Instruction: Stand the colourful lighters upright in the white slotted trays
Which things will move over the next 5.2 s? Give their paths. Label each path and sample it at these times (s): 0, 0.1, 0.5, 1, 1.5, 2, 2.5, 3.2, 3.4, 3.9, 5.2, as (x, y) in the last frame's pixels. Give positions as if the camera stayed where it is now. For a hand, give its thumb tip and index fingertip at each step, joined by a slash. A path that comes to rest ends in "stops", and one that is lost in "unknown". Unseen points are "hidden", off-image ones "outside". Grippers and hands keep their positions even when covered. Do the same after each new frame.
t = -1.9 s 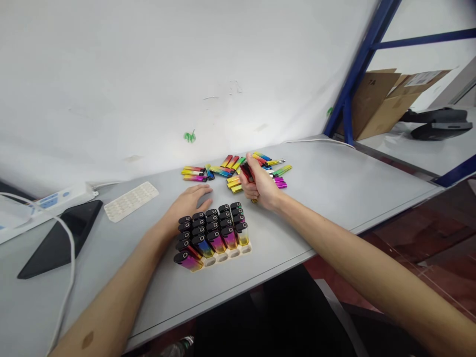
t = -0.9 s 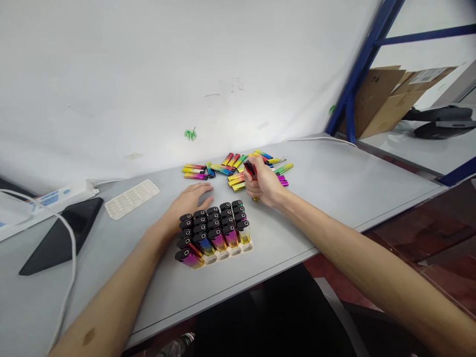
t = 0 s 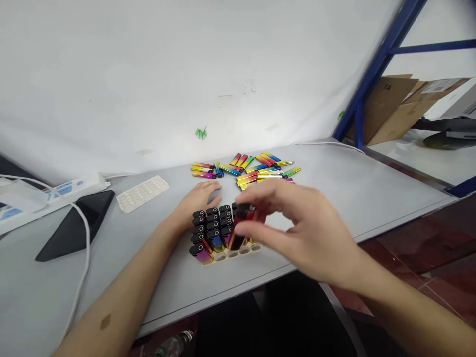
red and gold lighter: (240, 227) (232, 231) (214, 247) stops
green and gold lighter: hidden (272, 197) (272, 197) (272, 197) (270, 196) (268, 181) (265, 165) (264, 168) (264, 170) (260, 172) (231, 253)
right hand: (236, 229)/(236, 208) (228, 244)/(224, 225) (213, 259)/(209, 247) (215, 258)/(214, 255) (280, 199)/(274, 192) unknown

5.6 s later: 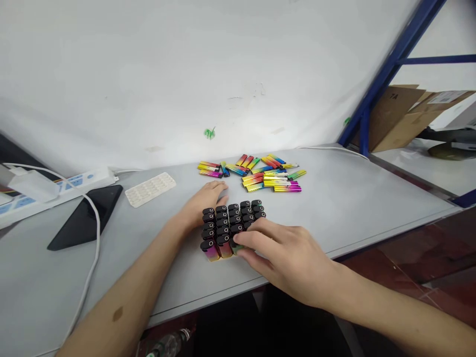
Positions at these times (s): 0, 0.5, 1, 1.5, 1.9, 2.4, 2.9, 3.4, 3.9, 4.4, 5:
silver and gold lighter: (275, 183) (276, 183) (272, 176) (270, 171) (271, 175) (274, 174) (275, 174) (264, 182) (291, 206) (254, 239) (249, 241)
right hand: (244, 252)/(241, 245) (278, 184)/(277, 179) (273, 176)/(277, 177) (267, 155)/(263, 172) (271, 155)/(261, 169) (271, 161)/(274, 179) (272, 162)/(275, 179) (258, 170)/(257, 178) (296, 206)/(298, 185) (260, 250)/(256, 236) (262, 239)/(257, 232)

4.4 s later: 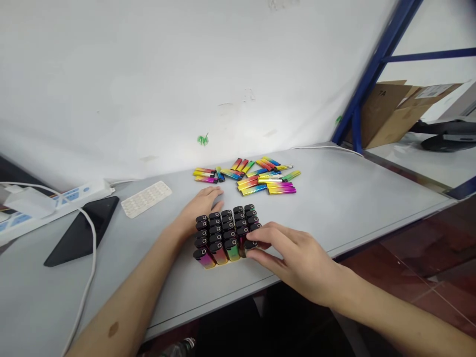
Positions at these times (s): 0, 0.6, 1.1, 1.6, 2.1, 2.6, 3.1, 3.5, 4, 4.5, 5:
silver and gold lighter: (271, 180) (271, 180) (268, 179) (265, 170) (270, 170) (268, 177) (268, 179) (274, 177) (274, 177) (271, 179) (263, 193)
right hand: (253, 256)/(249, 242) (254, 245)/(250, 238) (264, 181)/(264, 179) (270, 163)/(271, 162) (267, 176)/(261, 167) (263, 167)/(257, 171) (260, 167)/(265, 172) (269, 163)/(271, 180) (270, 162)/(272, 179) (270, 161)/(262, 176) (260, 181)/(262, 185)

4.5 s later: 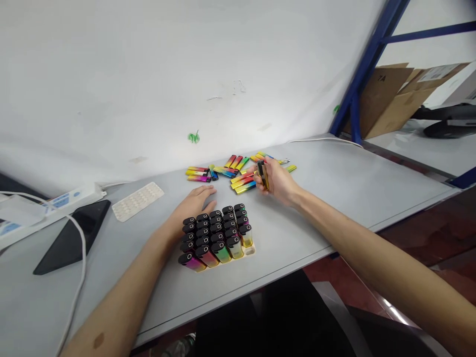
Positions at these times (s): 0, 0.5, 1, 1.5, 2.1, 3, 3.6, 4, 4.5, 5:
silver and gold lighter: (263, 176) (254, 192) (253, 236) (251, 243) (248, 244) hidden hidden hidden hidden hidden
white slotted tray of lighters: (217, 241) (217, 241) (217, 241) (217, 241) (217, 241) (189, 233) (168, 234) (151, 209) (146, 192) (141, 191)
white slotted tray: (138, 201) (138, 201) (138, 201) (138, 201) (138, 201) (138, 201) (151, 193) (222, 181) (230, 211) (232, 211)
left hand: (214, 202)/(216, 192) (215, 201)/(217, 192) (214, 202)/(216, 192) (214, 201)/(216, 192) (221, 197)/(222, 184) (210, 225)/(199, 204) (191, 229)/(183, 205) (175, 196)/(168, 179) (166, 179)/(156, 165) (214, 178)/(208, 169)
right hand: (262, 157)/(253, 173) (250, 179)/(253, 183) (254, 242)/(255, 229) (256, 249)/(250, 241) (258, 204)/(258, 206) (224, 202)/(222, 202) (169, 190)/(171, 189) (244, 189)/(246, 188) (250, 209)/(252, 210) (250, 172)/(255, 162)

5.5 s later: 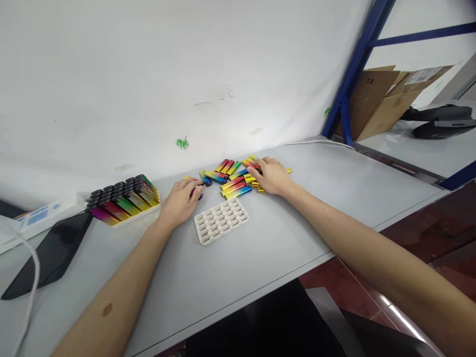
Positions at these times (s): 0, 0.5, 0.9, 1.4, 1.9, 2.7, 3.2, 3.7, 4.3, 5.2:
white slotted tray: (221, 221) (221, 221) (221, 221) (221, 221) (221, 221) (222, 219) (231, 219) (231, 220) (249, 224) (237, 217)
magenta and gold lighter: (266, 190) (264, 189) (260, 185) (254, 181) (252, 175) (264, 172) (262, 179) (261, 181) (226, 200) (213, 203)
left hand: (201, 187)/(203, 184) (196, 185)/(198, 184) (186, 199)/(196, 197) (188, 198)/(194, 195) (191, 196)/(194, 194) (222, 232)/(219, 212) (232, 242)/(229, 214) (225, 245)/(220, 209) (239, 250)/(229, 217) (229, 243)/(216, 214)
right hand: (248, 168)/(253, 167) (255, 178)/(271, 187) (254, 190)/(259, 191) (248, 186)/(250, 181) (250, 173)/(251, 173) (258, 155)/(261, 166) (256, 168)/(256, 180) (255, 169)/(253, 179) (219, 201)/(227, 198) (267, 187)/(266, 186)

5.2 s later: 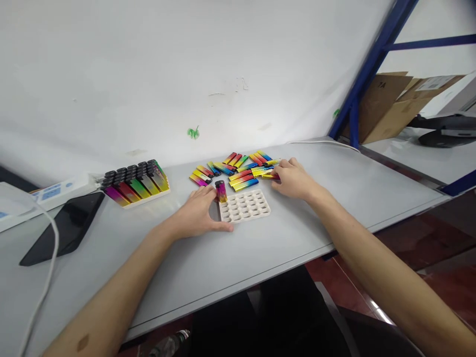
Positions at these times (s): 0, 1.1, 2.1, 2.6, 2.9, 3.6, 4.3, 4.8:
white slotted tray: (245, 206) (245, 206) (245, 206) (245, 206) (245, 206) (258, 216) (247, 218) (248, 217)
magenta and gold lighter: (222, 191) (222, 191) (222, 191) (222, 191) (222, 191) (234, 197) (221, 199) (221, 199)
magenta and gold lighter: (271, 176) (277, 171) (276, 170) (275, 172) (274, 171) (243, 195) (231, 198) (232, 198)
green and gold lighter: (288, 169) (288, 169) (288, 169) (288, 169) (288, 169) (288, 169) (285, 173) (273, 163)
left hand: (236, 229)/(223, 203) (235, 229)/(222, 203) (236, 229)/(223, 204) (236, 228)/(223, 203) (236, 229)/(220, 207) (240, 208)/(231, 210) (226, 210)/(215, 210) (234, 206)/(223, 202)
right hand: (273, 181)/(272, 180) (268, 161)/(265, 164) (271, 155)/(274, 173) (269, 156)/(273, 175) (273, 154)/(267, 170) (238, 198)/(242, 194) (291, 177)/(281, 172) (273, 162)/(270, 165)

